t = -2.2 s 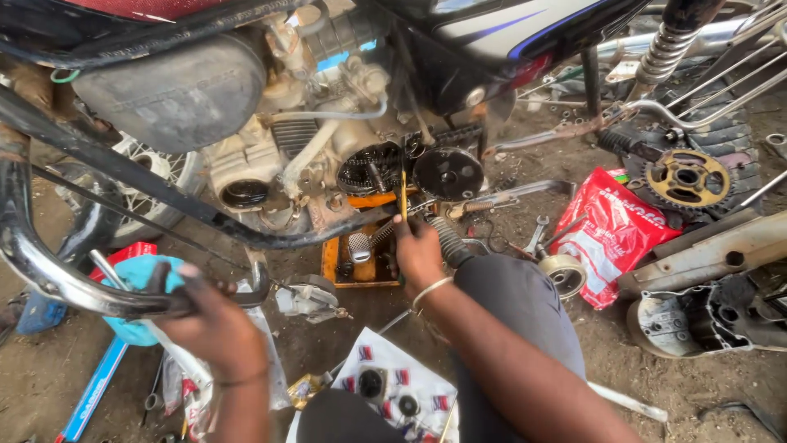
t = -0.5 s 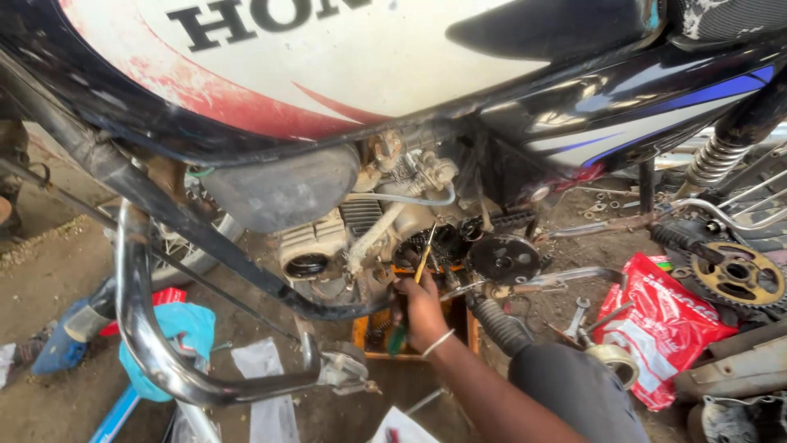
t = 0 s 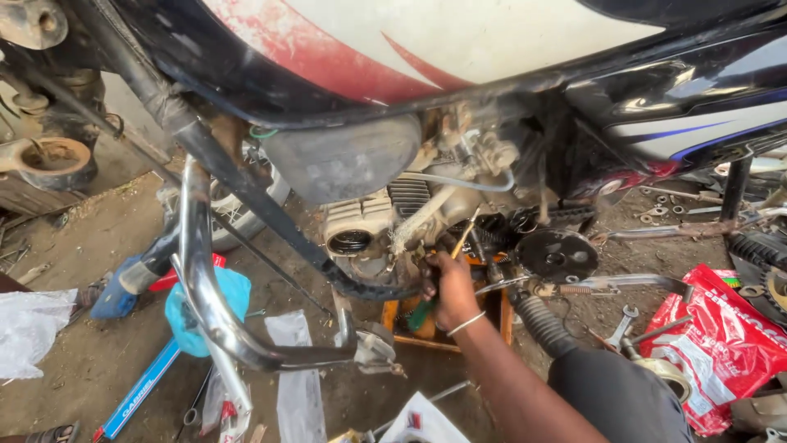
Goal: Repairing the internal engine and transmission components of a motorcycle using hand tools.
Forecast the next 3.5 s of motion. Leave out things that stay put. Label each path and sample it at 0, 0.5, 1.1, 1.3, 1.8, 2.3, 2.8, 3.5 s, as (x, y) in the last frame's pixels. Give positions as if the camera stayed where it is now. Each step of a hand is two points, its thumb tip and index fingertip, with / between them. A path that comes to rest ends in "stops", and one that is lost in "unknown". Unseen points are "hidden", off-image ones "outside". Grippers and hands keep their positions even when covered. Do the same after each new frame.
screwdriver with green handle and yellow shaft: (448, 265) (438, 259) (434, 254) (432, 254) (432, 260) (441, 258) (433, 256) (433, 252)
right hand: (430, 258)/(435, 244) (418, 254)/(422, 253) (414, 249)/(414, 256) (410, 247)/(407, 256) (415, 250)/(416, 252) (418, 252)/(428, 257) (412, 251)/(420, 253) (410, 249)/(416, 255)

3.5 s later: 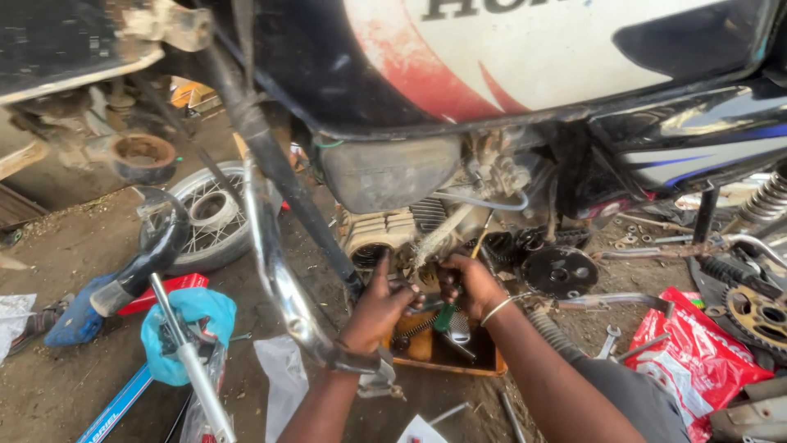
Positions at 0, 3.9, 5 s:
left hand: (412, 291)/(387, 254) (444, 382)/(436, 358) (432, 300)/(448, 265)

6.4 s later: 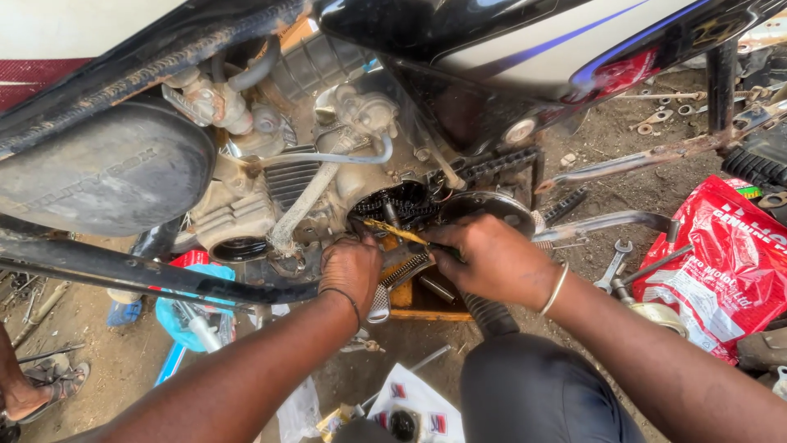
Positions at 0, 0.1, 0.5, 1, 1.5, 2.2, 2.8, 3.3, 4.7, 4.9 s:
screwdriver with green handle and yellow shaft: (416, 239) (416, 236) (409, 221) (418, 218) (415, 219) (405, 217) (379, 215) (356, 203) (422, 214) (413, 207)
left hand: (349, 279)/(358, 233) (349, 280)/(360, 232) (347, 266)/(367, 220) (341, 274)/(352, 215) (341, 293)/(348, 219) (347, 308)/(318, 282) (308, 256)/(297, 223) (354, 308)/(343, 296) (420, 236)/(426, 223) (398, 242)/(398, 239)
right hand: (439, 260)/(425, 236) (437, 256)/(425, 233) (428, 238)/(413, 219) (439, 240)/(427, 222) (431, 237)/(419, 221) (437, 221)/(431, 208) (413, 218)/(390, 199) (392, 200)/(354, 179) (408, 223)/(422, 212) (398, 220)/(415, 213)

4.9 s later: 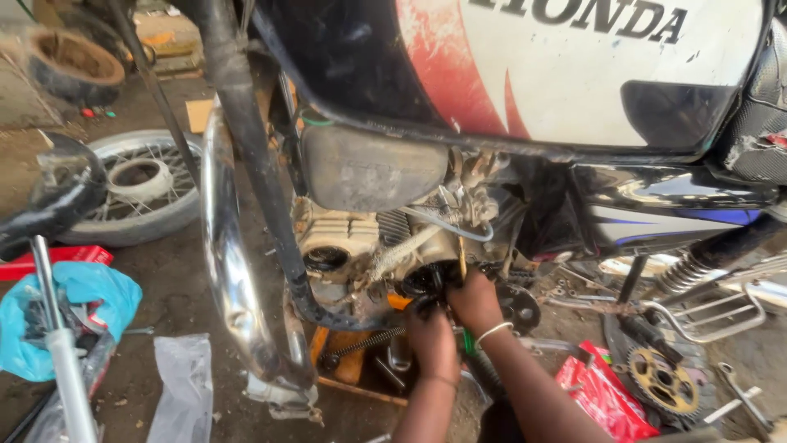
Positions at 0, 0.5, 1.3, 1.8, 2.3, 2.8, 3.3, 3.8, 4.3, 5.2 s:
screwdriver with green handle and yellow shaft: (465, 281) (474, 286) (478, 286) (478, 292) (482, 290) (479, 290) (474, 291) (475, 292) (471, 295) (478, 297)
left hand: (442, 305)/(433, 303) (443, 260)/(439, 262) (420, 272)/(423, 274) (434, 266)/(438, 264) (425, 273)/(430, 274) (430, 267)/(433, 265) (442, 268)/(440, 264) (430, 271)/(435, 266) (441, 306)/(437, 289) (436, 289)/(448, 283)
right hand: (452, 286)/(460, 286) (463, 282)/(460, 269) (466, 282)/(459, 268) (469, 285)/(466, 268) (472, 287)/(470, 273) (469, 287)/(467, 272) (468, 290)/(465, 269) (461, 289)/(466, 283) (463, 298)/(465, 294) (468, 292)/(465, 278)

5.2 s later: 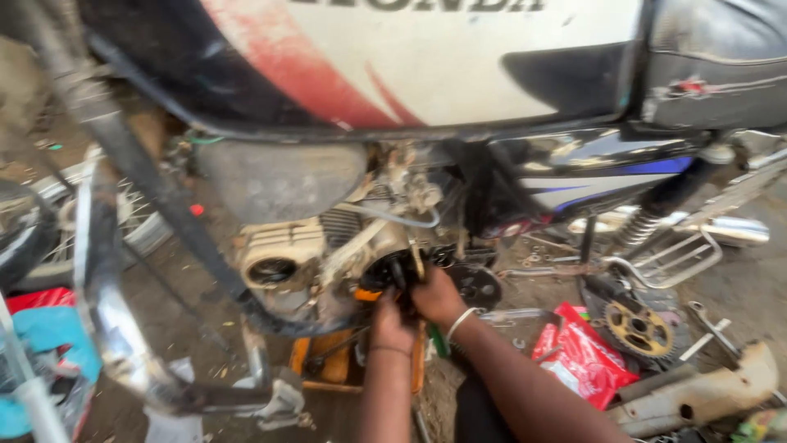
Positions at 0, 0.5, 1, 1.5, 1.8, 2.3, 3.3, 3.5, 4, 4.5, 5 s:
screwdriver with green handle and yellow shaft: (425, 288) (430, 286) (429, 281) (434, 291) (431, 344) (434, 323) (432, 320) (437, 330) (433, 338) (416, 358) (411, 354)
left hand: (392, 284)/(403, 276) (393, 274)/(405, 274) (402, 292)/(402, 281) (395, 287)/(405, 280) (399, 286)/(407, 279) (392, 294)/(410, 307) (387, 288)/(400, 283) (398, 291)/(383, 276) (397, 302)/(399, 285) (379, 308)/(388, 327) (374, 338)/(388, 332)
right hand: (414, 285)/(411, 271) (414, 284)/(410, 290) (415, 281)/(410, 284) (419, 278)/(421, 278) (417, 325)/(412, 315) (411, 303)/(410, 299) (421, 298)/(416, 298) (421, 312)/(414, 309) (411, 315)/(401, 307) (391, 310)/(389, 316) (388, 309)/(387, 322)

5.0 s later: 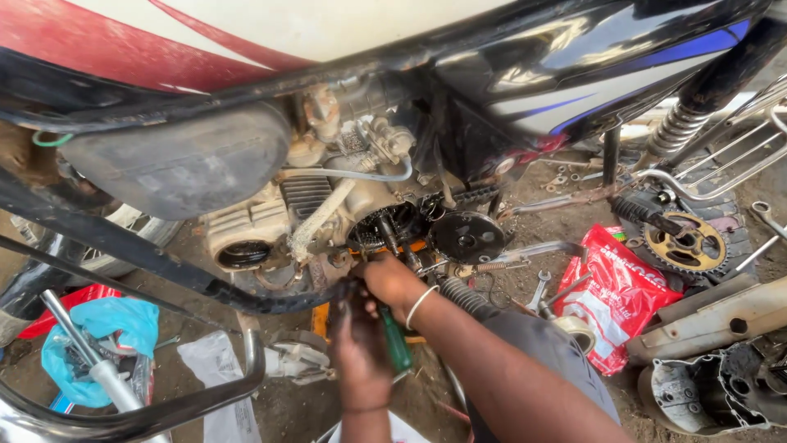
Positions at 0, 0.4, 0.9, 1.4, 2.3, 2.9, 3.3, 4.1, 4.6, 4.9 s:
screwdriver with green handle and yellow shaft: (384, 310) (356, 330) (384, 322) (382, 327) (383, 317) (372, 353) (368, 344) (379, 329) (373, 326) (369, 325)
left hand: (338, 302)/(353, 293) (286, 367)/(278, 346) (220, 399)/(221, 385) (210, 334)/(218, 296) (275, 295)/(248, 264) (287, 292)/(258, 259) (280, 294)/(244, 261) (266, 309)/(224, 275) (270, 304)/(235, 262) (271, 303)/(237, 261)
right hand: (354, 269)/(355, 282) (351, 275)/(354, 278) (350, 285)/(350, 291) (347, 277)/(351, 293) (353, 283)/(353, 292) (350, 285)/(353, 294) (344, 294)/(344, 300) (345, 293)/(342, 297) (343, 293)/(335, 303) (339, 285)/(333, 296)

